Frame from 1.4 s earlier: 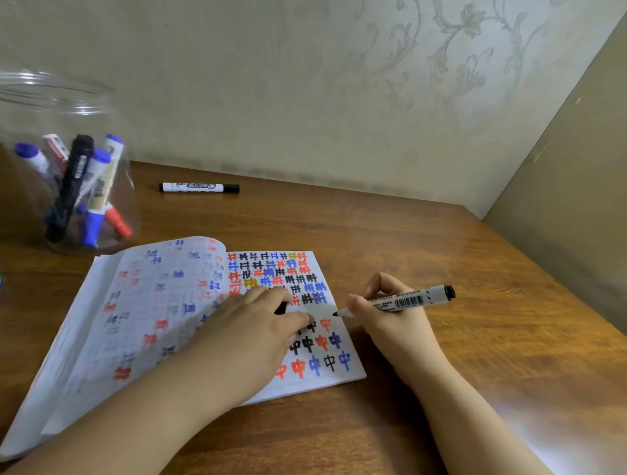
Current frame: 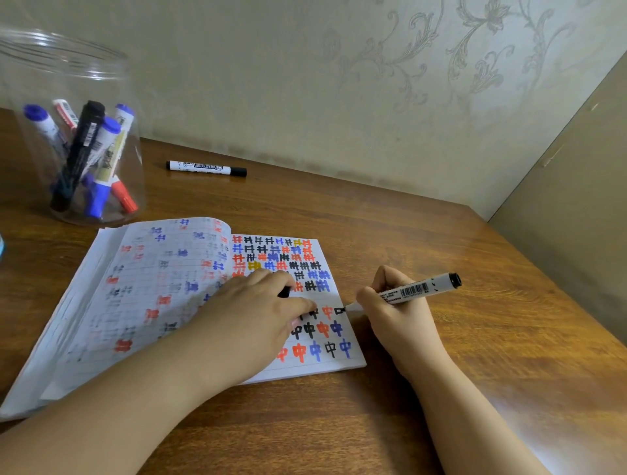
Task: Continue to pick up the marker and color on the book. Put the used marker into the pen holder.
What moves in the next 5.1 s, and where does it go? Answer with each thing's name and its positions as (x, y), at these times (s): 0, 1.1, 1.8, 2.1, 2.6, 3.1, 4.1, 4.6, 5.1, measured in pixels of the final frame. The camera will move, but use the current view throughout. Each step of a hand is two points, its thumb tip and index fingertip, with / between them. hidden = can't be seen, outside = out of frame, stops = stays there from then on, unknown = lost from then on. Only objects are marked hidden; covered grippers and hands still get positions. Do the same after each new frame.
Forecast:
white marker with black ends: (406, 294) (356, 226) (286, 238) (294, 242) (291, 246) (281, 248) (78, 100) (57, 142) (57, 142)
white marker with black ends: (206, 168) (206, 168) (206, 168) (206, 168) (206, 168) (206, 168) (206, 168) (207, 165) (225, 158)
black marker cap: (284, 292) (239, 242) (179, 228) (184, 233) (203, 254) (203, 261) hidden hidden hidden
left hand: (308, 303)/(333, 279) (246, 240)/(263, 230) (185, 219)/(194, 214) (181, 238)/(194, 232) (206, 262)/(226, 248) (211, 258)/(232, 254) (105, 178)/(118, 162) (120, 181)/(131, 167) (136, 209)/(143, 199)
right hand: (357, 289)/(377, 302) (291, 219)/(311, 230) (218, 225)/(229, 234) (245, 223)/(255, 239) (238, 227)/(253, 250) (217, 232)/(252, 257) (75, 24)/(94, 60) (227, 162)/(219, 145) (248, 168)/(246, 165)

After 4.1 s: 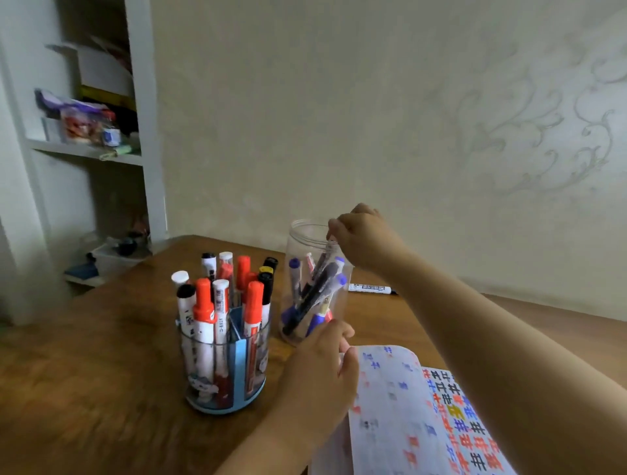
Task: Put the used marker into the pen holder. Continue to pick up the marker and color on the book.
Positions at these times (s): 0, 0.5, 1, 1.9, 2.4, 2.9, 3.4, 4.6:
white marker with black ends: (323, 262) (306, 291) stops
white marker with black ends: (372, 289) (374, 289) (393, 285) (480, 439) (480, 463) (471, 451) (463, 446) outside
left hand: (356, 331)/(361, 316) (362, 332)/(364, 317) (372, 356)/(371, 344) (469, 468)/(479, 460) (489, 448)/(501, 419) (464, 455)/(481, 422) (486, 446)/(482, 414) outside
right hand: (332, 217)/(330, 232) (393, 288)/(382, 270) (415, 295)/(412, 292) (495, 471)/(479, 445) (478, 461)/(461, 436) (471, 463)/(463, 454) (491, 460)/(479, 424) outside

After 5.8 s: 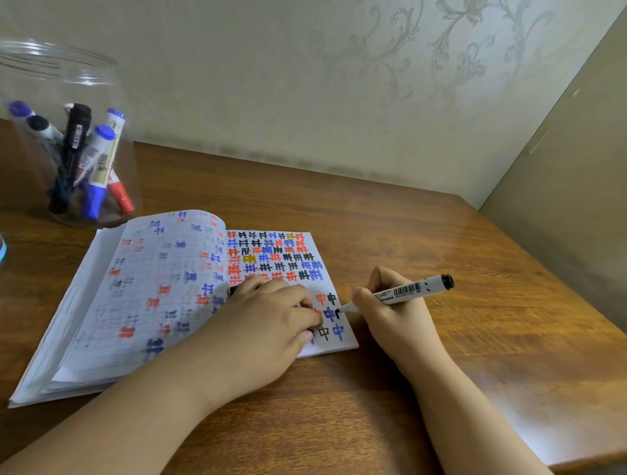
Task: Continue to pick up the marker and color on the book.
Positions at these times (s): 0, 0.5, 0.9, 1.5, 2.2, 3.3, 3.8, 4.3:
white marker with black ends: (400, 294) (405, 293) (405, 295) (370, 237) (327, 239) (320, 244) (315, 255) (268, 226)
black marker cap: (233, 291) (233, 290) (233, 291) (252, 288) (220, 236) (249, 259) (248, 268) (212, 237)
left hand: (322, 328)/(332, 324) (315, 336)/(323, 343) (318, 328)/(327, 325) (267, 283)/(259, 265) (233, 237)/(236, 229) (241, 266)/(262, 253) (245, 272)/(262, 261) (214, 241)/(230, 232)
right hand: (354, 289)/(374, 304) (359, 294)/(377, 305) (358, 297)/(380, 308) (311, 229)/(331, 240) (289, 222)/(299, 239) (272, 229)/(299, 253) (270, 246)/(294, 263) (301, 202)/(294, 229)

